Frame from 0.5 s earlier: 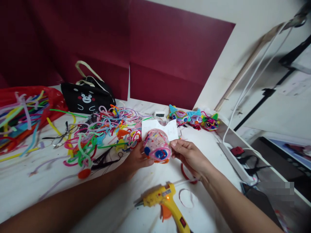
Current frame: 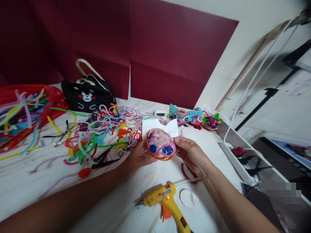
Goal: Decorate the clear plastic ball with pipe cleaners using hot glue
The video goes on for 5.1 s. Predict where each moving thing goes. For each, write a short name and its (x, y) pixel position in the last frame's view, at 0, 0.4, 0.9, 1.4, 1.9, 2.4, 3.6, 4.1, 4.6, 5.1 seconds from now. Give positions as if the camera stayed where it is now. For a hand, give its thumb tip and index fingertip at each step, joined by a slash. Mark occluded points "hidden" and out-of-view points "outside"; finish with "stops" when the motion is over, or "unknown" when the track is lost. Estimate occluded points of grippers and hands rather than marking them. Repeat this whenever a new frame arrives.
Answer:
clear plastic half-ball with pipe cleaner face: (160, 146) (163, 145) (163, 145) (163, 146) (162, 145) (161, 145) (155, 164) (154, 165) (154, 166) (153, 168)
left hand: (155, 157)/(156, 141) (152, 149)/(152, 142) (152, 150)/(151, 141) (152, 151)/(154, 145) (151, 147)/(149, 144) (149, 145)/(146, 142) (143, 163)/(145, 160) (141, 165)/(144, 161) (144, 166)/(140, 167) (142, 167)/(133, 172)
right hand: (174, 140)/(174, 144) (176, 138)/(176, 140) (175, 138)/(176, 140) (175, 140)/(176, 140) (173, 136)/(170, 137) unknown

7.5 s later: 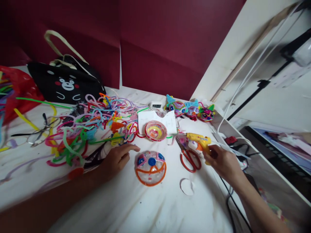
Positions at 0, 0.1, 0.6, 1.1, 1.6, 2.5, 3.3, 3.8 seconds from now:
yellow hot glue gun: (201, 142) (200, 138) (193, 128) (190, 126) (189, 129) (188, 131) stops
right hand: (203, 151)/(206, 153) (202, 148)/(205, 149) (199, 135)/(199, 135) (196, 132)/(196, 132) (193, 134)/(194, 133) (198, 131)/(196, 131) (182, 184)/(180, 186) (179, 228)/(169, 230)

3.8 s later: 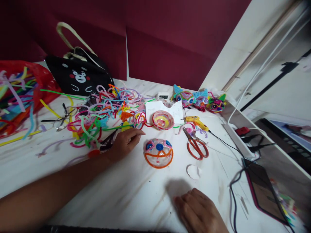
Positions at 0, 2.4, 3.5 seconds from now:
left hand: (140, 135)/(145, 135) (151, 170)/(156, 134) (150, 169)/(155, 137)
right hand: (184, 202)/(175, 203) (179, 190)/(176, 181) (161, 170)/(158, 137)

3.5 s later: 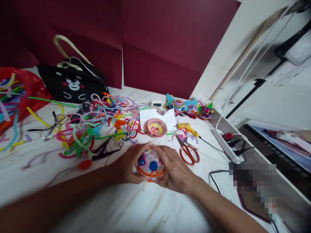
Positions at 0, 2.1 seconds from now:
clear plastic half-ball with pipe cleaner face: (151, 164) (182, 156)
clear plastic half-ball with pink and yellow rings: (156, 127) (156, 151)
left hand: (144, 177)/(150, 145) (154, 142)/(162, 144)
right hand: (155, 178)/(152, 145) (178, 170)/(197, 136)

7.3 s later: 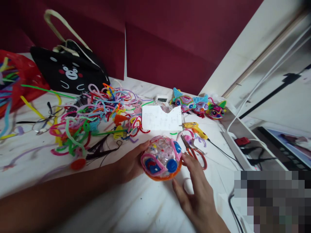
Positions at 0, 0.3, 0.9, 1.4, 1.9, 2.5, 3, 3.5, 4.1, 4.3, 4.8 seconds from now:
clear plastic half-ball with pipe cleaner face: (162, 159) (162, 158) (169, 166) (170, 169) (170, 169) (170, 169) (172, 167) (169, 163) (173, 158) (172, 157) (172, 155)
left hand: (152, 141)/(167, 143) (152, 140)/(166, 139) (156, 154)/(165, 143) (154, 158)/(165, 143) (154, 159)/(165, 143) (152, 148)/(166, 142) (156, 149)/(161, 143) (154, 147)/(163, 139) (169, 175)/(165, 140) (169, 172)/(163, 137) (174, 170)/(162, 139)
right hand: (177, 178)/(183, 157) (172, 183)/(188, 154) (163, 183)/(191, 155) (165, 186)/(191, 157) (166, 188)/(192, 158) (166, 187)/(191, 158) (165, 184)/(190, 157) (163, 178)/(191, 153) (166, 171)/(194, 151) (164, 171)/(193, 150) (164, 168)/(192, 149)

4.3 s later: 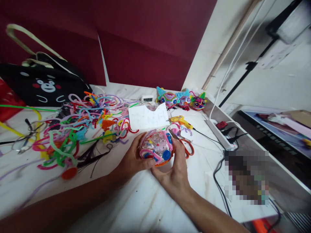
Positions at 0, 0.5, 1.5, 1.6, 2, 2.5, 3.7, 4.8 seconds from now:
clear plastic half-ball with pipe cleaner face: (156, 148) (156, 147) (153, 147) (151, 146) (145, 142) stops
yellow hot glue gun: (180, 120) (180, 120) (180, 120) (180, 120) (180, 120) (180, 120) (186, 114) (194, 148)
left hand: (154, 161)/(149, 134) (158, 159)/(148, 135) (152, 147)/(143, 132) (150, 145)/(142, 131) (142, 139)/(141, 129) (141, 139)/(140, 130) (139, 140)/(142, 129) (137, 140)/(138, 127)
right hand: (152, 162)/(172, 139) (151, 159)/(172, 138) (155, 163)/(173, 137) (164, 156)/(175, 135) (190, 150)/(188, 148) (186, 150)/(182, 146) (186, 115)/(187, 115) (183, 160)/(187, 151)

